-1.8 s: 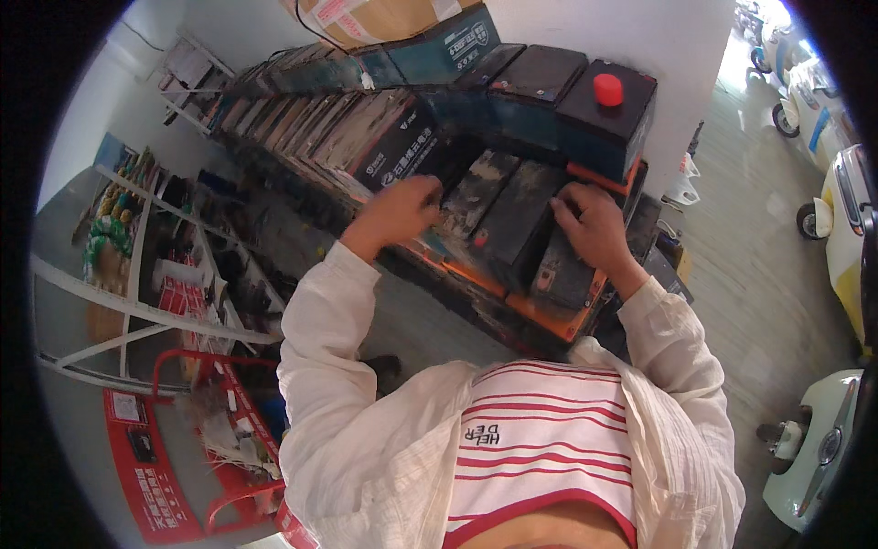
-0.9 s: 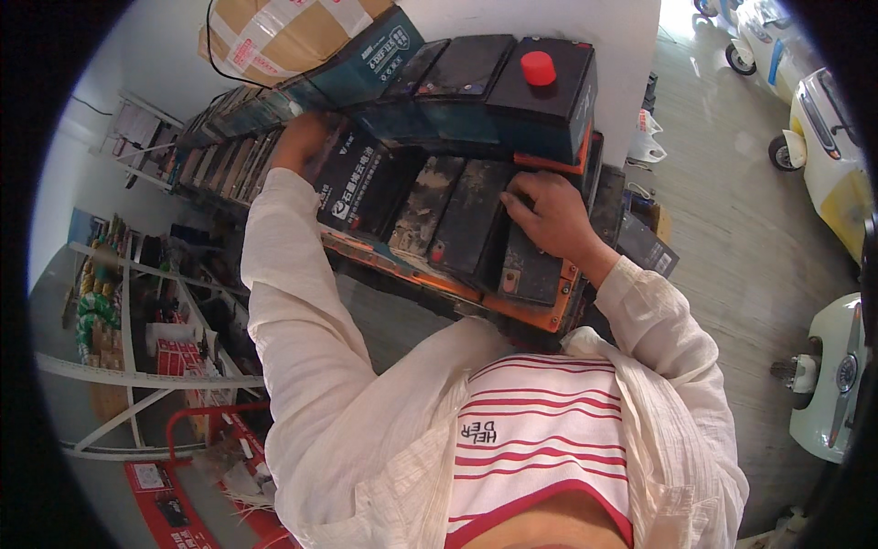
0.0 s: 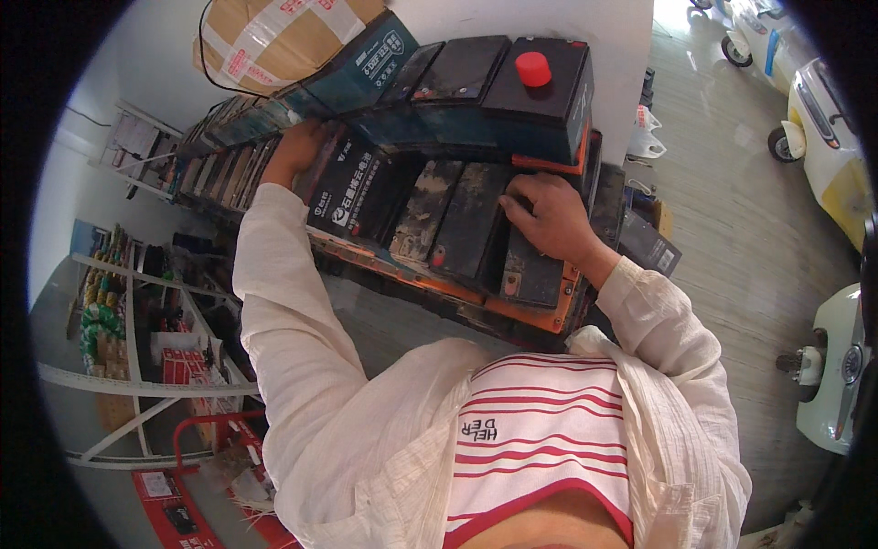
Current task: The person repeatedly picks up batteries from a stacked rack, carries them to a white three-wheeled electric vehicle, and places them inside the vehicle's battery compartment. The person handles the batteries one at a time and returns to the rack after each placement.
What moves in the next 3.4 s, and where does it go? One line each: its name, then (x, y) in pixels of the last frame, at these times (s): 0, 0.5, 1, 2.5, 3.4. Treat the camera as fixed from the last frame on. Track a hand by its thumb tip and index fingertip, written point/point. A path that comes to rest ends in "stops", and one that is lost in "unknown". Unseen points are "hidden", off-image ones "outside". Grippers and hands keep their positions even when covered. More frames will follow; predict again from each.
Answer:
left hand: (330, 124)/(324, 124) (321, 129)/(317, 128) (327, 116)/(325, 119) (326, 120)/(319, 117) (412, 169)/(416, 160)

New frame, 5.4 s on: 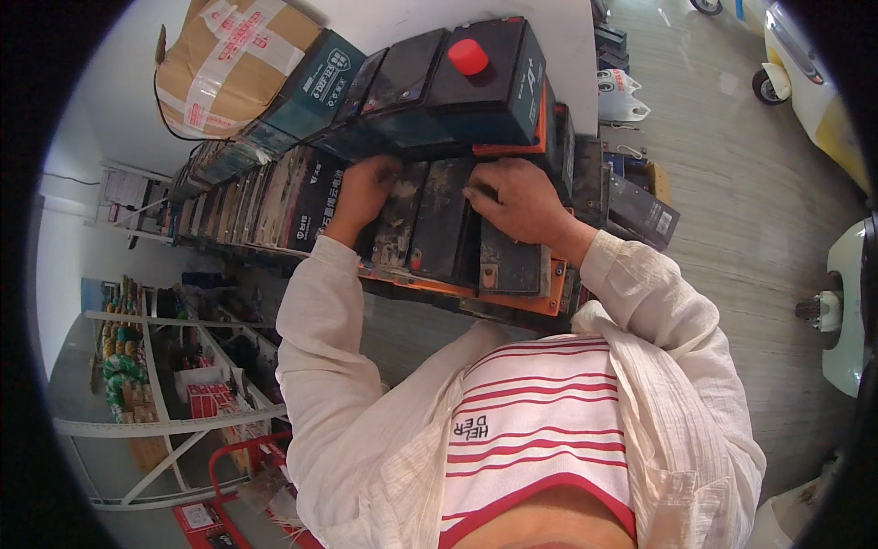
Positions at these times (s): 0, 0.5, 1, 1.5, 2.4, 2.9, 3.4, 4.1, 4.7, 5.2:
left hand: (389, 179)/(396, 166) (389, 169)/(385, 158) (391, 174)/(393, 164) (390, 177)/(391, 165) (394, 175)/(393, 166) (392, 179)/(394, 159) (322, 186)/(315, 180) (270, 219)/(271, 214) (267, 220)/(265, 218) (264, 222)/(264, 220)

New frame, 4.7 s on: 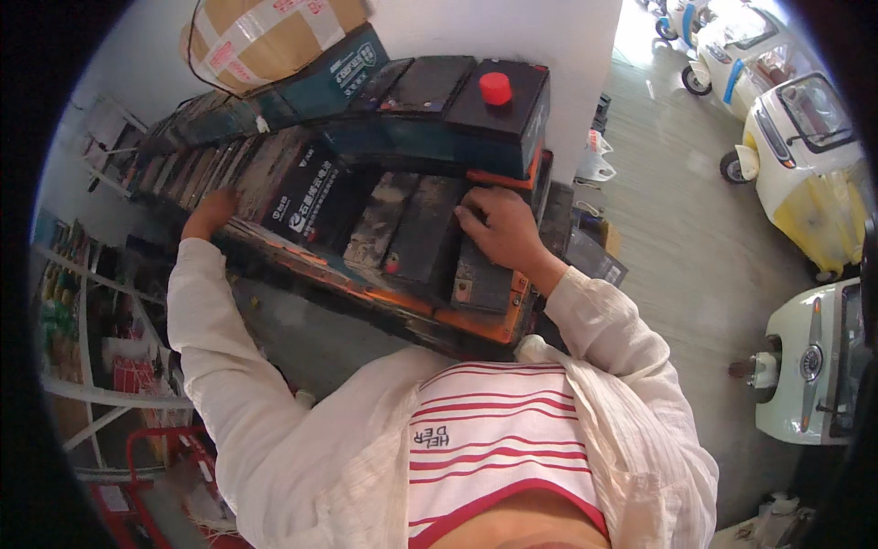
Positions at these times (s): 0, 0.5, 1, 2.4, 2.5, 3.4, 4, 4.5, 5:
small metal terminal screw: hidden hidden hidden hidden hidden hidden hidden (340, 236) (388, 259)
left hand: (232, 198)/(229, 196) (230, 198)/(229, 198) (230, 192)/(223, 201) (238, 191)/(233, 194) (232, 193)/(230, 191) (229, 197)/(223, 196) (231, 187)/(222, 194) (339, 244)/(343, 228) (380, 265)/(382, 255)

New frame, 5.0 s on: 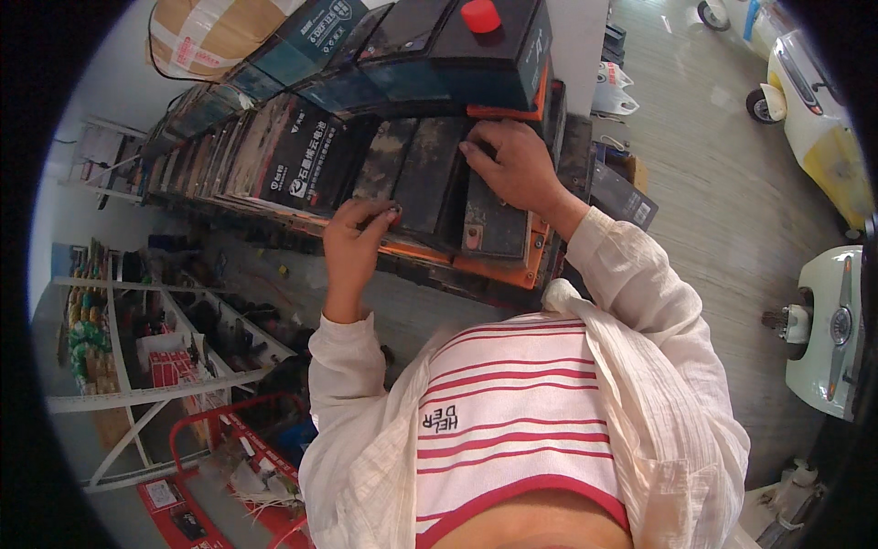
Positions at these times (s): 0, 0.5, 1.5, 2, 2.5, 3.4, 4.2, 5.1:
left hand: (389, 216)/(390, 206) (395, 214)/(389, 207) (395, 214)/(397, 201) (395, 213)/(389, 202) (397, 215)/(397, 203) (389, 216)/(397, 194) (401, 141)/(419, 124) (205, 180)/(200, 174)

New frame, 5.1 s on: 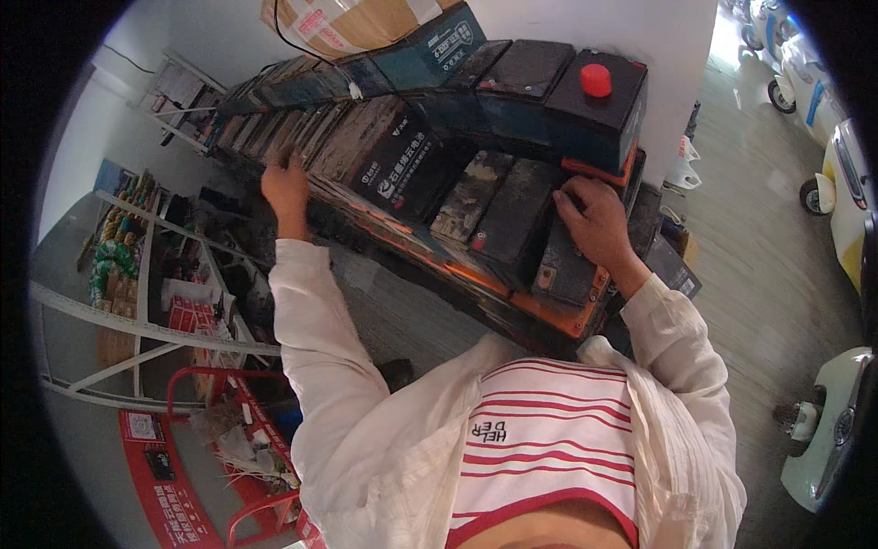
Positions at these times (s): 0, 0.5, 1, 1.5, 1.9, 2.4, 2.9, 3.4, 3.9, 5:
left hand: (295, 151)/(291, 144) (309, 145)/(299, 156) (308, 155)/(300, 160) (306, 158)/(300, 162) (302, 154)/(296, 151) (309, 152)/(304, 149) (303, 153)/(299, 148) stops

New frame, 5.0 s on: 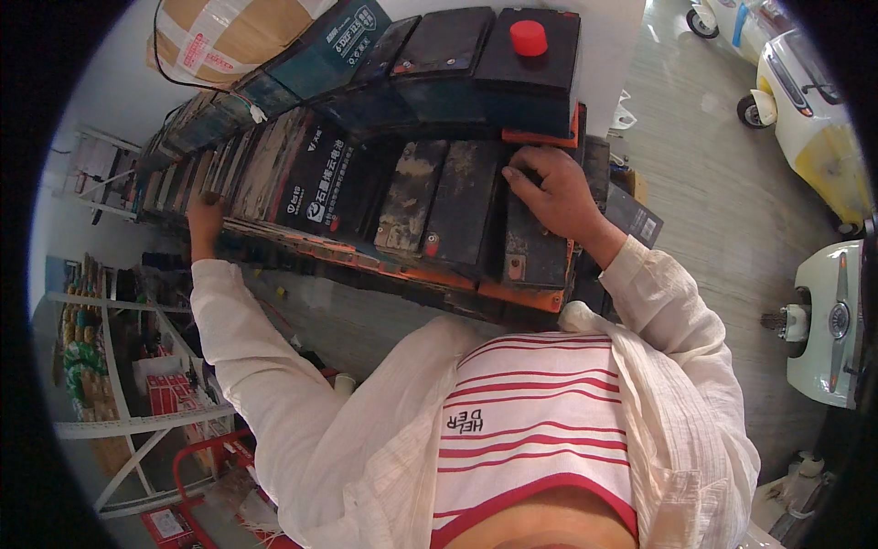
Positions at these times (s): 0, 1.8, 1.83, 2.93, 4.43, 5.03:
left hand: (220, 197)/(215, 194) (446, 151)/(441, 146) (447, 152)/(443, 146) (438, 154)/(443, 143) (434, 241)/(432, 233) (438, 244)/(438, 237)
right hand: (510, 175)/(514, 172) (505, 175)/(511, 171) (505, 175)/(510, 171) (505, 175)/(510, 173) (480, 139)/(474, 134) (477, 137)/(469, 134)

